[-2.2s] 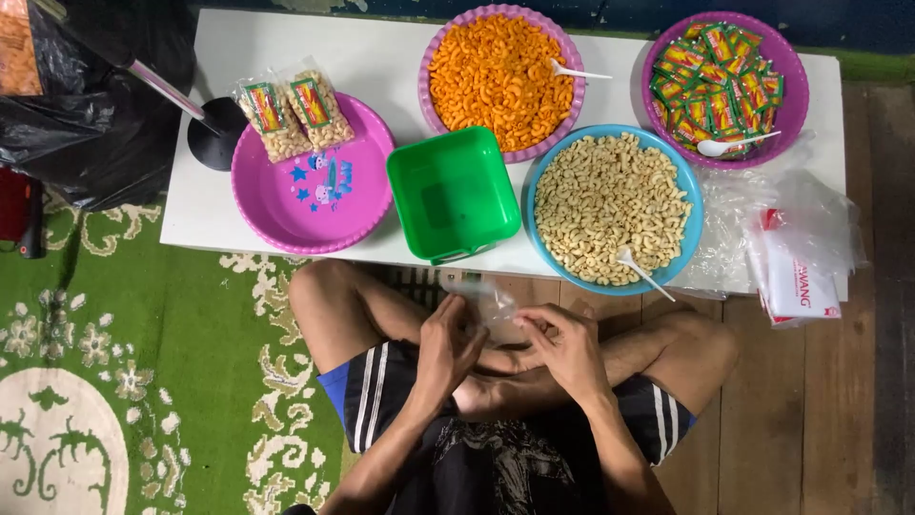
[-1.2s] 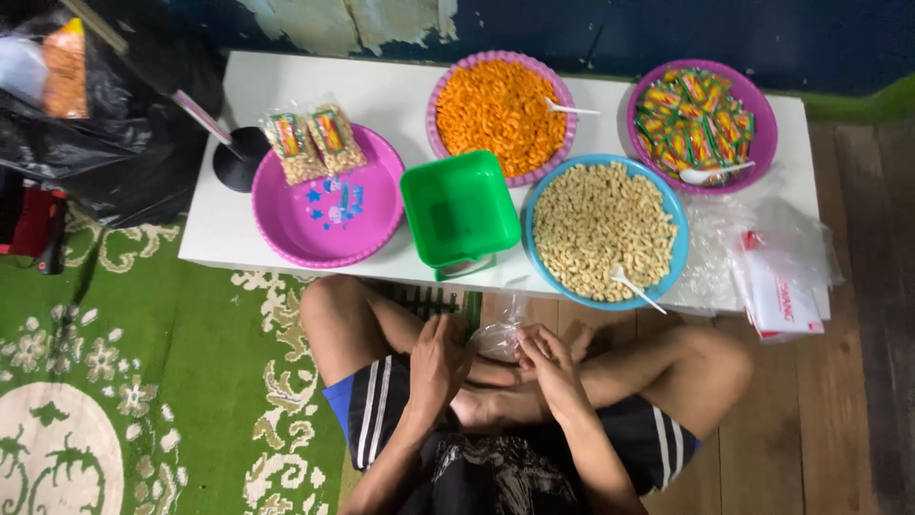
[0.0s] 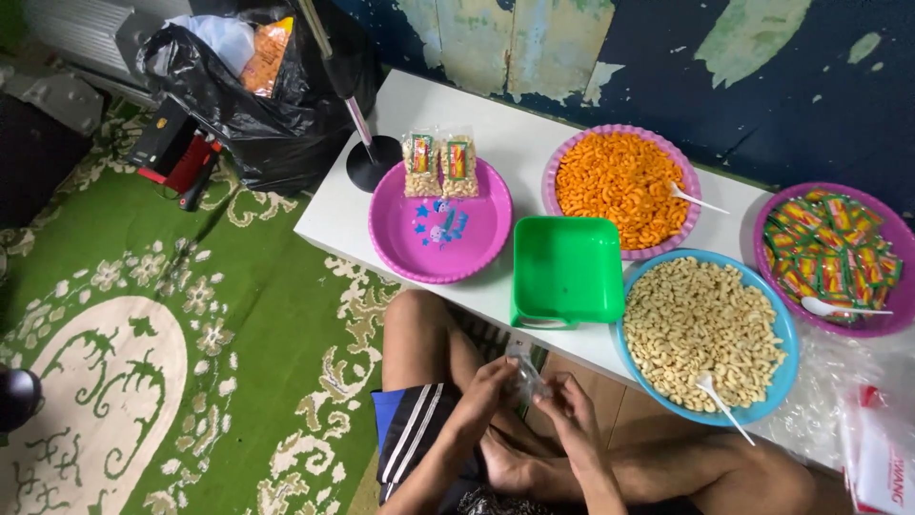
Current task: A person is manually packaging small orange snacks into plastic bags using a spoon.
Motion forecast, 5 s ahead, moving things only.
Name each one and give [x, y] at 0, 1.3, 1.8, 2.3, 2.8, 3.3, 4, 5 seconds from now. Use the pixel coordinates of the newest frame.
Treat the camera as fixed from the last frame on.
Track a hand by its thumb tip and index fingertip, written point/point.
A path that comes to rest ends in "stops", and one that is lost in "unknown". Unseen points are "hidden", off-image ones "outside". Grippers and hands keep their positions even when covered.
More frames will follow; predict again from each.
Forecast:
small clear plastic bag: [526, 375] [577, 372] [564, 375] [548, 387] [539, 379] [536, 383] [540, 375] [545, 387]
left hand: [517, 360]/[527, 364] [568, 370]/[567, 367] [538, 388]/[537, 378] [542, 397]/[536, 392] [526, 379]/[523, 381] [525, 384]/[525, 378] [532, 395]/[532, 389] [529, 408]/[526, 407]
right hand: [535, 397]/[542, 387] [573, 391]/[581, 368] [579, 400]/[573, 393] [563, 411]/[558, 401] [552, 407]/[562, 410] [549, 425]/[548, 411] [562, 427]/[554, 408] [554, 421]/[559, 408]

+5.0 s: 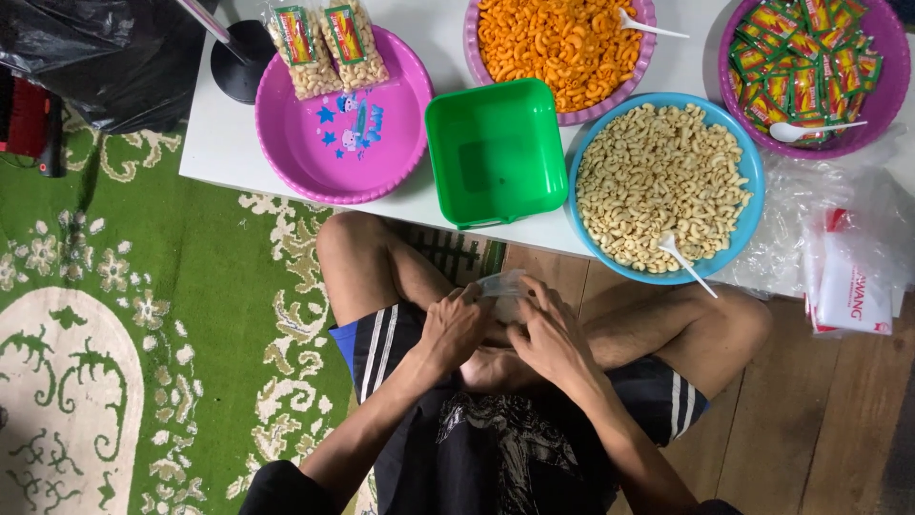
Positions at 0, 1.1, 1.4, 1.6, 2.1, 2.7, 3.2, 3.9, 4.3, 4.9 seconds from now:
left hand: [489, 317]/[486, 315] [499, 301]/[497, 307] [476, 286]/[484, 289] [490, 293]/[494, 301] [508, 315]/[495, 306] [481, 301]/[476, 286] [485, 314]/[483, 308] [489, 291]/[489, 300] [493, 297]/[488, 289] [487, 316]/[487, 313]
right hand: [514, 326]/[519, 309] [520, 293]/[517, 287] [522, 305]/[522, 300] [535, 291]/[531, 293] [519, 305]/[525, 291] [524, 299]/[523, 301] [525, 300]/[522, 296] [522, 299]/[518, 306] [519, 301]/[521, 306] [540, 283]/[524, 295]

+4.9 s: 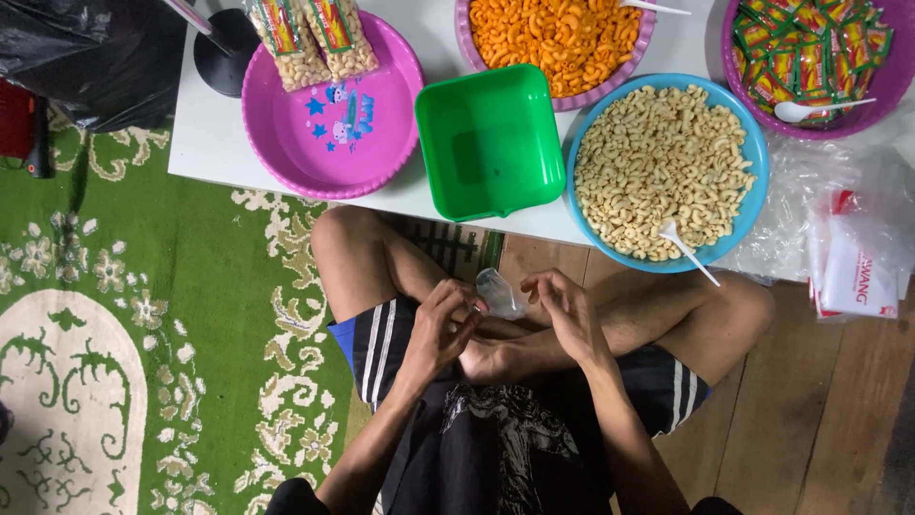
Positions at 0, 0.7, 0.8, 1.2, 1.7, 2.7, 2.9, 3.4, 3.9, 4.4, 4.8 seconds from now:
small clear plastic bag: [497, 293] [502, 285] [502, 278] [497, 283] [493, 292] [497, 294] [494, 299] [497, 271] [493, 281] [486, 287] [494, 284]
left hand: [485, 312]/[485, 309] [488, 306]/[483, 299] [486, 300]/[481, 295] [507, 315]/[489, 292] [471, 292]/[462, 280] [465, 280]/[479, 267] [488, 286]/[491, 297] [479, 282]/[493, 287] [465, 292]/[467, 267] [465, 277]/[470, 277] [481, 290]/[483, 294]
right hand: [539, 275]/[523, 288] [535, 287]/[545, 269] [520, 307]/[541, 283] [506, 296]/[519, 286] [515, 306]/[511, 311] [521, 296]/[521, 283] [515, 304]/[513, 289] [515, 291]/[510, 294] [499, 296]/[504, 298] [499, 316]/[502, 314] [502, 286]/[502, 292]

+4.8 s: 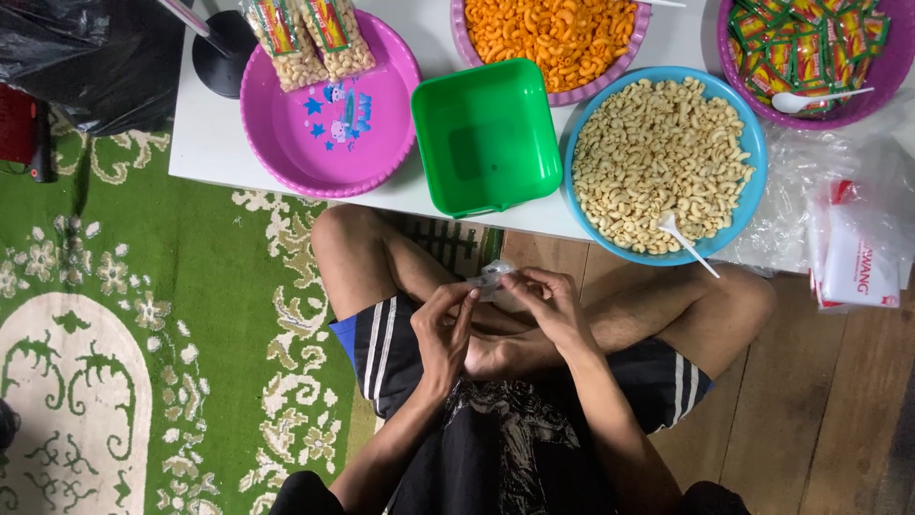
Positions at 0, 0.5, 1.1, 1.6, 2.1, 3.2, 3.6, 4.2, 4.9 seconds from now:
small clear plastic bag: [492, 280] [488, 289] [480, 285] [479, 290] [486, 292] [497, 284] [488, 274] [505, 280] [541, 214]
left hand: [479, 287]/[481, 291] [466, 286]/[474, 286] [452, 275]/[464, 276] [452, 272]/[466, 278] [461, 279]/[464, 266] [485, 302]/[494, 288] [487, 293]/[488, 275] [494, 288]/[499, 274] [520, 234]/[517, 226]
right hand: [500, 283]/[500, 289] [501, 279]/[506, 303] [499, 325]/[500, 294] [500, 322]/[509, 317] [511, 306]/[505, 298] [516, 298]/[506, 289] [502, 288]/[507, 278] [526, 291]/[523, 275] [671, 184]/[664, 173]

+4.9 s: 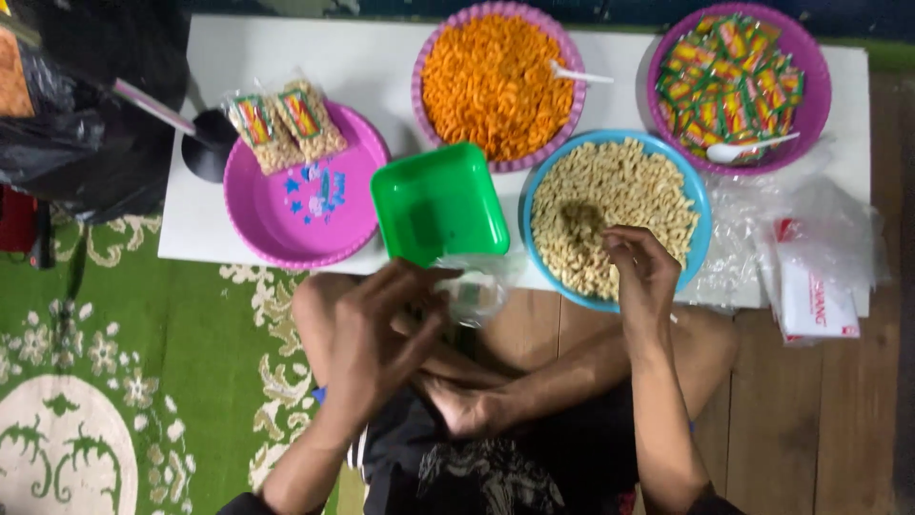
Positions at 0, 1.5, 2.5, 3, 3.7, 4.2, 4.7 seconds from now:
small clear plastic bag: [473, 290] [432, 122] [433, 124] [436, 124] [446, 120] [460, 111] [468, 115]
white plastic spoon: [578, 74] [557, 73] [552, 62] [538, 85] [546, 86] [547, 73] [514, 57]
left hand: [455, 310]/[454, 301] [407, 118]/[404, 121] [408, 116]/[404, 122] [410, 120]/[407, 127] [420, 111]/[417, 120] [429, 104]/[429, 108] [442, 107]/[439, 113]
right hand: [611, 241]/[603, 233] [599, 89]/[583, 94] [584, 85]/[576, 86] [561, 95]/[548, 101] [570, 99]/[558, 101] [587, 88]/[574, 90] [555, 72]/[541, 77]

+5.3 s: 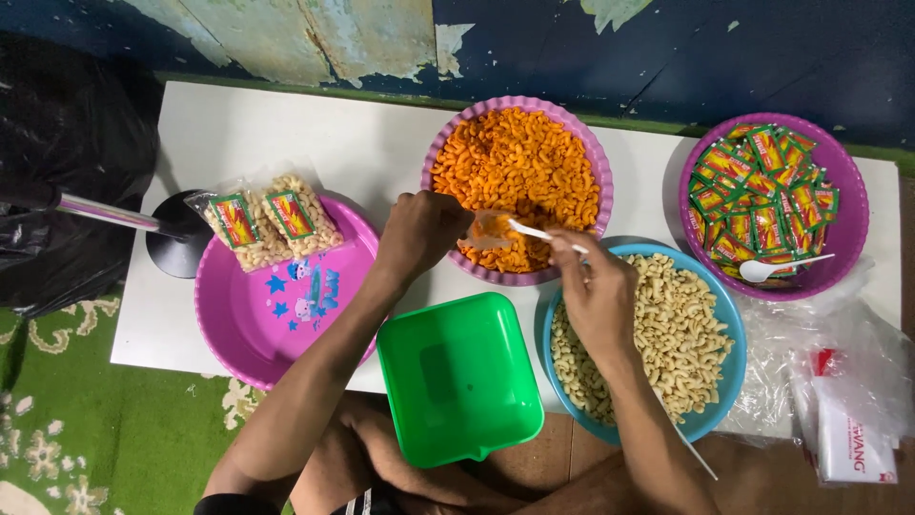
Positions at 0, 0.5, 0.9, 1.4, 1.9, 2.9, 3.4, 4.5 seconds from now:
small clear plastic bag: [489, 230] [494, 213] [492, 206] [493, 216] [492, 219] [493, 216] [496, 217] [483, 204]
white plastic spoon: [532, 232] [595, 223] [589, 240] [558, 231] [567, 231] [582, 214] [517, 222] [613, 269]
left hand: [464, 216]/[465, 223] [469, 205]/[464, 207] [466, 197]/[465, 200] [469, 210]/[464, 217] [473, 210]/[465, 218] [475, 206]/[467, 214] [478, 203]/[472, 213] [454, 198]/[459, 205]
right hand: [568, 248]/[555, 242] [638, 244]/[626, 236] [624, 239]/[612, 248] [586, 231]/[570, 233] [601, 232]/[582, 233] [633, 219]/[614, 219] [545, 249]/[530, 238] [640, 275]/[639, 271]

